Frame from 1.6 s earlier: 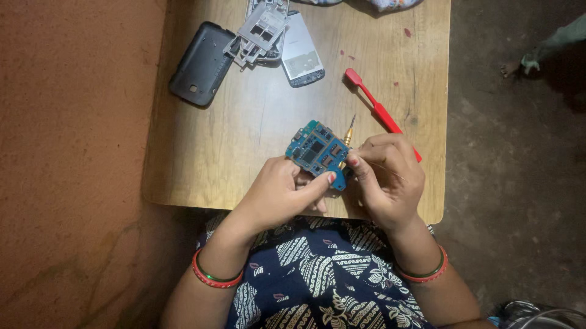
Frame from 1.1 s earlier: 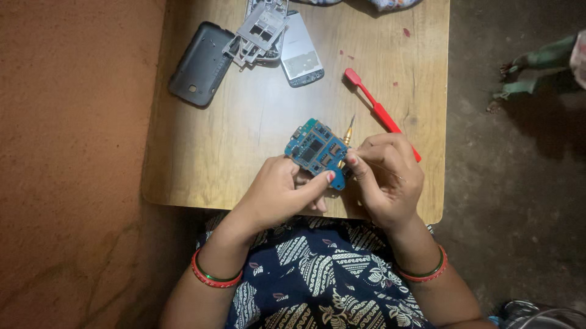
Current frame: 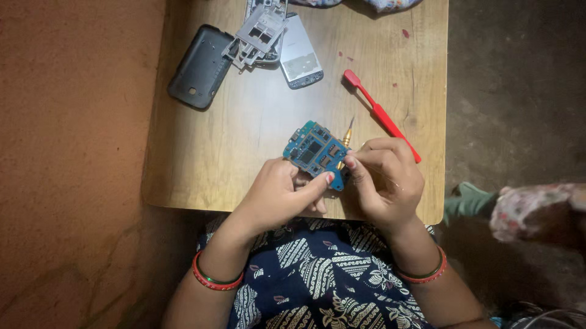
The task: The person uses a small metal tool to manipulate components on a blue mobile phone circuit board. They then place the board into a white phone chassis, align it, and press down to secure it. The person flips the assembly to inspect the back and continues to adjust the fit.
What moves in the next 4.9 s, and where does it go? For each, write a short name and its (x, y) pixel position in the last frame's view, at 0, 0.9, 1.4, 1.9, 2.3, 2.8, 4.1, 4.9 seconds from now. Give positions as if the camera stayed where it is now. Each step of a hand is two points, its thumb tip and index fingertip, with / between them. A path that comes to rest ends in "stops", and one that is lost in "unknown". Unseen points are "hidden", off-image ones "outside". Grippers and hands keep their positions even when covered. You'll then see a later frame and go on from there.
blue phone circuit board: (318, 155) (317, 155) (321, 157) (319, 156) (318, 154) (317, 154) (321, 148) (331, 171)
thin metal pin tool: (357, 163) (365, 174) (363, 170) (365, 170) (359, 177) (361, 179) (355, 146) hidden
left hand: (329, 178)/(329, 186) (329, 179)/(331, 184) (330, 180)/(324, 190) (330, 179)/(327, 190) (328, 178)/(333, 180) (328, 177)/(331, 181) (317, 170)/(330, 157) (327, 192)/(336, 180)
right hand: (350, 158)/(357, 156) (347, 158)/(354, 155) (345, 159)/(352, 157) (347, 159)/(353, 155) (340, 167)/(345, 160) (341, 163)/(348, 157) (358, 150)/(353, 144) (339, 187)/(338, 166)

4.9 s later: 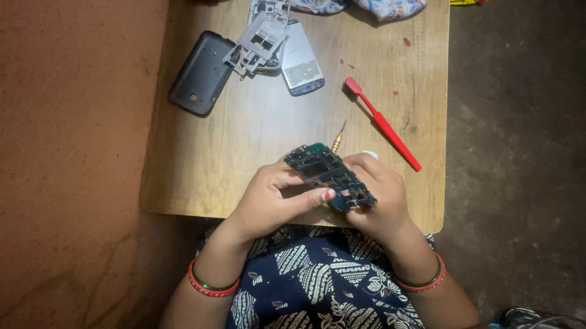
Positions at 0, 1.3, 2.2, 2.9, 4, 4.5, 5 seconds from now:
blue phone circuit board: (330, 176) (326, 159) (331, 166) stops
thin metal pin tool: hidden (393, 168) (346, 173) (348, 175) (351, 177) (353, 179) (356, 175)
gold precision screwdriver: (336, 144) (336, 144) (336, 144) (339, 127) (297, 138) (280, 124) (272, 115)
left hand: (327, 198)/(335, 186) (324, 178)/(333, 163) (330, 189)/(334, 175) (331, 189)/(331, 183) stops
right hand: (338, 192)/(337, 172) (388, 165)/(397, 163) (343, 174)/(356, 177) (345, 174)/(358, 181) (346, 174)/(359, 180) (345, 174)/(359, 179) (349, 171)/(363, 179)

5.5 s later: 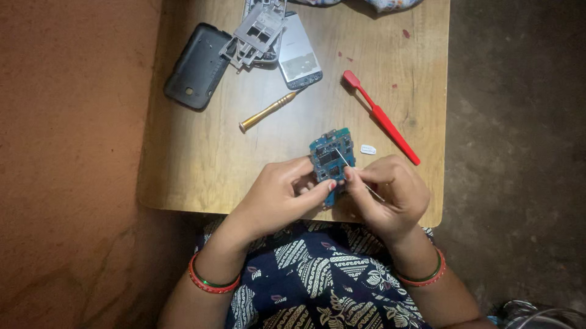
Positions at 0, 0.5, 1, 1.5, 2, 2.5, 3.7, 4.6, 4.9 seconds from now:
thin metal pin tool: (357, 174) (364, 170) (356, 170) (360, 173) (367, 169) (360, 169) (371, 164) (365, 166) (358, 171)
right hand: (349, 170)/(363, 175) (355, 164)/(369, 171) (352, 169)/(366, 175) (353, 171)/(367, 177) (358, 165)/(372, 171) (356, 168)/(369, 172) (364, 159)/(375, 164) (358, 164)/(371, 168) (353, 170)/(366, 173)

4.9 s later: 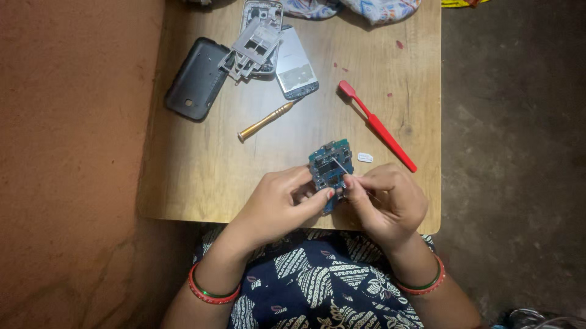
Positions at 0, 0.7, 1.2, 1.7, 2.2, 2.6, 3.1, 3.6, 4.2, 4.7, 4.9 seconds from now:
thin metal pin tool: (353, 179) (351, 180) (351, 184) (351, 183) (350, 183) (351, 183) (352, 184) (357, 180) (346, 186) (339, 187) (335, 191)
right hand: (349, 178)/(361, 181) (345, 179)/(357, 183) (343, 179)/(358, 186) (345, 179)/(358, 184) (343, 180)/(356, 185) (344, 181)/(359, 187) (346, 181)/(361, 187) (351, 178)/(363, 183) (341, 186)/(354, 189) (338, 187)/(348, 187) (332, 193)/(347, 198)

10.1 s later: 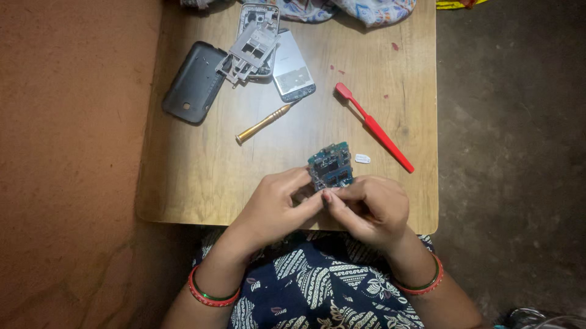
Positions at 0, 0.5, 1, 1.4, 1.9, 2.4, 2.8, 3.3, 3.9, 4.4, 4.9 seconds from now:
blue phone circuit board: (331, 173) (328, 170) (329, 171) (329, 171) (330, 171) (327, 169) (328, 169) (328, 168) (309, 155) (291, 145) (297, 131)
thin metal pin tool: (328, 189) (328, 188) (327, 188) (327, 188) (328, 185) (327, 186) (326, 187) (326, 183) (339, 146) (336, 142) (331, 146)
left hand: (326, 195)/(324, 180) (324, 193)/(324, 182) (325, 194)/(325, 183) (324, 194)/(326, 178) (322, 195)/(327, 179) (323, 192)/(324, 178) (324, 193)/(323, 180) (322, 191)/(325, 175) (306, 161)/(293, 120) (282, 153)/(266, 119) (272, 152)/(270, 128)
right hand: (328, 192)/(341, 195) (326, 193)/(339, 196) (326, 193)/(337, 195) (325, 193)/(336, 194) (326, 191)/(337, 192) (326, 190)/(337, 193) (325, 191)/(336, 192) (328, 187)/(337, 187) (344, 157)/(346, 157) (342, 151)/(345, 147) (339, 153)/(339, 146)

